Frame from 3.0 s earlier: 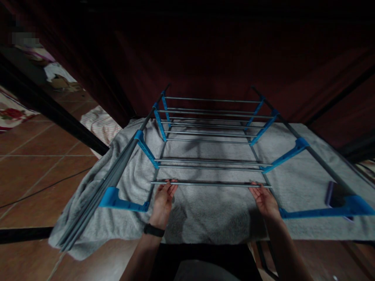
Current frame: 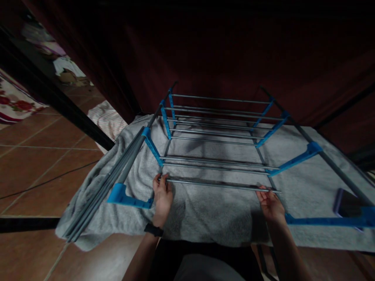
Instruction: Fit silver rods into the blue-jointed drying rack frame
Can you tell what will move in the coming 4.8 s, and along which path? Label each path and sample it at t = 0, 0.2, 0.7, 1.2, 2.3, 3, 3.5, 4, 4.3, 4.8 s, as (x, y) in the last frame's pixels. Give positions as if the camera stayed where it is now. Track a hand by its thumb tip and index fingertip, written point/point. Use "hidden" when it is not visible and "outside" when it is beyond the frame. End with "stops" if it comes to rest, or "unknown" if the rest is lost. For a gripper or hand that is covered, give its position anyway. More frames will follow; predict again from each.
silver metal rod: (218, 184) (218, 186) (218, 188) (219, 188) (220, 186) (213, 183) (211, 179) (207, 180) (205, 182) (203, 182)
left hand: (168, 184)/(169, 177) (170, 187)/(174, 180) (173, 187)/(178, 183) (172, 188)/(179, 181) (170, 188)/(175, 179) (163, 181)/(156, 177) unknown
right hand: (266, 190)/(269, 192) (267, 190)/(269, 192) (267, 191)/(270, 192) (267, 191)/(270, 192) (267, 190)/(271, 191) (271, 181)/(273, 187) (270, 180)/(273, 185) (261, 186)/(264, 190) (257, 187)/(259, 191) (260, 192)/(261, 194)

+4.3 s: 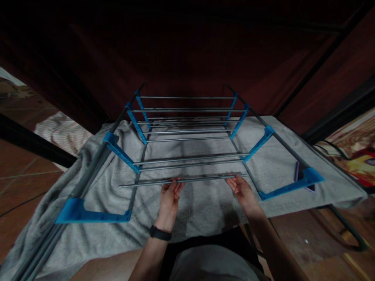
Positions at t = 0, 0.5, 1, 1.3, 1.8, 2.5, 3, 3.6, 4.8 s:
silver metal rod: (186, 180) (184, 181) (182, 180) (184, 171) (163, 150) (208, 130) (197, 169) (195, 173) (202, 175)
left hand: (176, 181)/(173, 182) (187, 179)/(183, 182) (191, 180)/(188, 180) (197, 173)/(194, 174) (202, 172)/(199, 168) (187, 177)/(188, 169) (173, 187)/(175, 183) (167, 188)/(170, 183) (147, 187)/(144, 185)
right hand: (235, 175)/(237, 178) (238, 179)/(239, 181) (243, 184)/(247, 182) (244, 186)/(246, 182) (222, 188)/(221, 188) (221, 180)/(219, 177) (227, 169)/(228, 166) (233, 156)/(236, 156) (242, 170)/(245, 167)

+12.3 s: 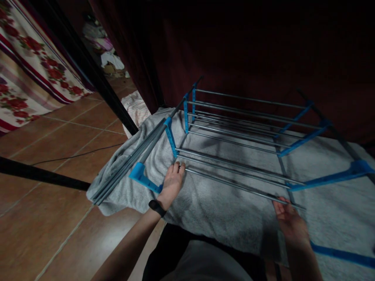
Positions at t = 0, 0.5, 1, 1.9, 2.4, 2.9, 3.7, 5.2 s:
silver metal rod: (235, 185) (229, 184) (233, 182) (244, 175) (248, 171) (247, 170) (248, 165) (248, 153)
left hand: (176, 177)/(185, 166) (179, 168)/(175, 166) (176, 175)/(173, 170) (178, 179)/(176, 172) (181, 177)/(179, 168) (178, 173)/(176, 167) (173, 157)/(171, 155) (173, 139)/(173, 135)
right hand: (285, 205)/(288, 204) (284, 199)/(286, 202) (292, 193)/(293, 196) (315, 173)/(313, 178) (325, 165)/(324, 171) (327, 166)/(326, 172) (320, 172)/(327, 172) (293, 162)/(290, 160)

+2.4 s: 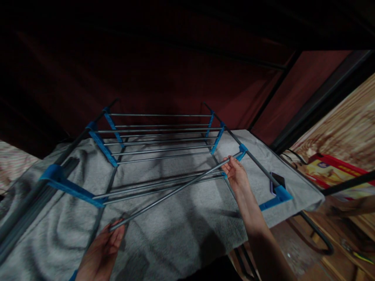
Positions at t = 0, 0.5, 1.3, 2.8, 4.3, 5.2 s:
silver metal rod: (189, 184) (187, 184) (184, 180) (179, 170) (177, 165) (178, 164)
left hand: (116, 235)/(110, 224) (110, 232)/(103, 225) (87, 218)/(80, 218) (75, 194)/(73, 189) (39, 202)/(35, 183) (74, 199)/(84, 176)
right hand: (229, 156)/(232, 160) (230, 157)/(233, 160) (231, 161)/(234, 160) (215, 161)/(213, 160) (189, 162)/(191, 165) (187, 161)/(190, 165)

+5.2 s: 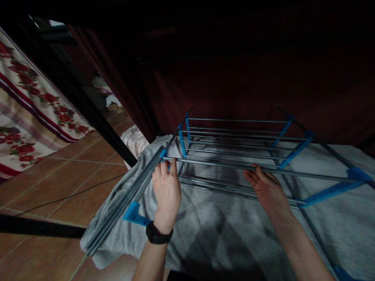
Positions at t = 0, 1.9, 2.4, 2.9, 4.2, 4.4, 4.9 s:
silver metal rod: (245, 168) (238, 166) stops
right hand: (256, 168)/(258, 173) (262, 167)/(260, 174) (274, 189)/(273, 188) (301, 212)/(302, 205) (302, 201)/(302, 200) (302, 197)/(304, 198) (305, 196)/(305, 199)

